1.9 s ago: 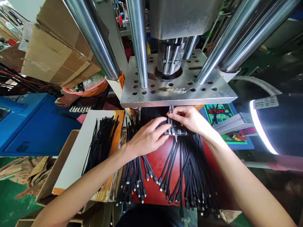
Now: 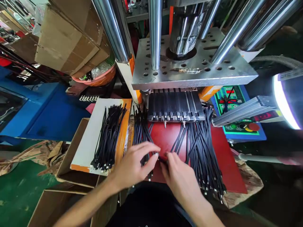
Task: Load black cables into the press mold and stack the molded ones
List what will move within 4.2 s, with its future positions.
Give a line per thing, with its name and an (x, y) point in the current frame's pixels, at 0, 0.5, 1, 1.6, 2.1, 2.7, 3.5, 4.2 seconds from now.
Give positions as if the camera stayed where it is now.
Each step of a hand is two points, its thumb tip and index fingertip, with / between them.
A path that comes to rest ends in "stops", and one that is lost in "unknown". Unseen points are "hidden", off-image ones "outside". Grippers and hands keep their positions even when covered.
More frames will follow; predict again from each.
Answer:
black flat cable: (151, 140) (156, 165) (177, 194) (170, 175) (173, 172) (197, 125) (188, 103) (190, 104)
black flat cable: hidden (187, 171) (183, 178) (181, 176) (180, 165) (201, 122) (189, 104) (191, 105)
left hand: (157, 152)/(164, 149) (160, 171)/(168, 177) (181, 187)/(190, 202) (183, 161)/(185, 165) (197, 164)/(195, 168) (179, 93)/(178, 100) (188, 124)/(192, 115) (194, 129)/(194, 113)
right hand: (167, 156)/(165, 156) (178, 209)/(178, 209) unknown

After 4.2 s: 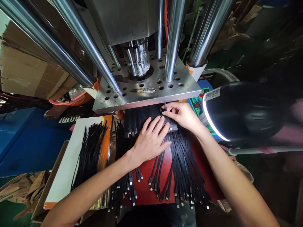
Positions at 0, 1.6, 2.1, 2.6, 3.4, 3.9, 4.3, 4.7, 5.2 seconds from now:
left hand: (170, 141)/(168, 124) outside/(129, 221) (126, 202)/(133, 206) (125, 196)/(125, 204) (151, 191)/(158, 175) (170, 206)/(172, 183) (167, 204)/(172, 185) (167, 201)/(171, 191) (168, 199)/(169, 193)
right hand: (161, 112)/(161, 110) (213, 207)/(210, 203) unknown

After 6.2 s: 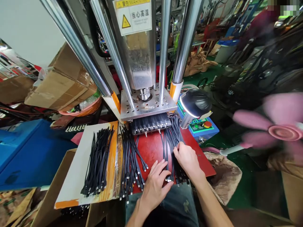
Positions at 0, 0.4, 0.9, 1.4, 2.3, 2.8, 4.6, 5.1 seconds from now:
bunch of molded black cables: (151, 123) (151, 123) (151, 123) (151, 123) (151, 123) (151, 123) hidden (145, 120)
left hand: (170, 182)/(172, 176) (172, 186)/(172, 176) (175, 189)/(173, 175) (177, 189)/(171, 164) (175, 185)/(171, 170) (172, 185)/(171, 170) (177, 190)/(171, 167) (149, 199)/(141, 163)
right hand: (176, 148)/(177, 151) (171, 148)/(174, 155) (178, 143)/(180, 143) (189, 142)/(189, 143) (188, 143)/(188, 143) (188, 142)/(186, 144) unknown

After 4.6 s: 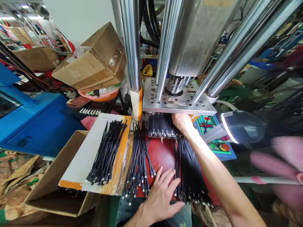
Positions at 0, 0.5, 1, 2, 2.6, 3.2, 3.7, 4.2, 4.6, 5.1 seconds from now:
bunch of molded black cables: hidden (172, 125) (179, 197) (157, 200) (110, 148) stops
black flat cable: hidden hidden hidden hidden hidden (150, 158) (157, 163) (163, 174) (171, 169) (165, 172)
black flat cable: hidden hidden hidden hidden hidden (175, 161) (177, 167) (168, 171) (173, 173) (169, 179)
left hand: (184, 207)/(181, 180) (165, 214)/(161, 170) unknown

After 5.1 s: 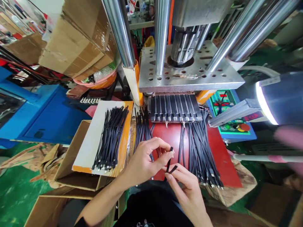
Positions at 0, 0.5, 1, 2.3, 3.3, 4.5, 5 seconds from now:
black flat cable: (169, 161) (170, 166) (165, 162) (155, 109) stops
black flat cable: (173, 170) (179, 161) (170, 158) (158, 108) (161, 108) stops
black flat cable: hidden hidden hidden (154, 144) (154, 144) (160, 158) (171, 163)
black flat cable: hidden hidden hidden (177, 151) (177, 151) (180, 153) (175, 160)
left hand: (173, 152)/(172, 157) (180, 158)/(179, 162) (181, 150)/(173, 158) (153, 124)/(158, 120) (162, 114)/(160, 102) (164, 167)/(168, 167) (178, 170)/(182, 181)
right hand: (167, 173)/(161, 178) (172, 167)/(165, 168) (165, 162)/(161, 170) (153, 98)/(163, 107) (167, 102)/(161, 99) (176, 178)/(178, 185) (178, 209)/(183, 217)

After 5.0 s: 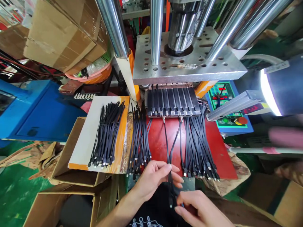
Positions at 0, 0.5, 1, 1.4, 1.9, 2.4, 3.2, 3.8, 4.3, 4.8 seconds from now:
black flat cable: (168, 158) (172, 147) (169, 158) (162, 158) (171, 129) (164, 104) (167, 104) (167, 105) (166, 105) (164, 104)
black flat cable: (172, 154) (177, 158) (176, 154) (171, 153) (175, 129) (168, 104) (171, 105) (172, 105) (170, 106) (170, 104)
left hand: (175, 165)/(180, 175) (174, 157)/(173, 145) (183, 149)/(180, 154) (181, 144)/(174, 147) (160, 97)/(161, 99) (159, 118)/(165, 112) (166, 122)/(170, 112) (169, 126)/(169, 110) (166, 98)/(165, 93) (163, 88)/(165, 90)
right hand: (175, 203)/(180, 210) (169, 167)/(165, 176) (171, 159)/(165, 166) (167, 153)/(170, 167) (164, 131)/(176, 143) (159, 92)/(167, 101) (161, 94)/(166, 99) (177, 106)/(168, 105) (170, 92)/(166, 92) (166, 87)/(159, 86)

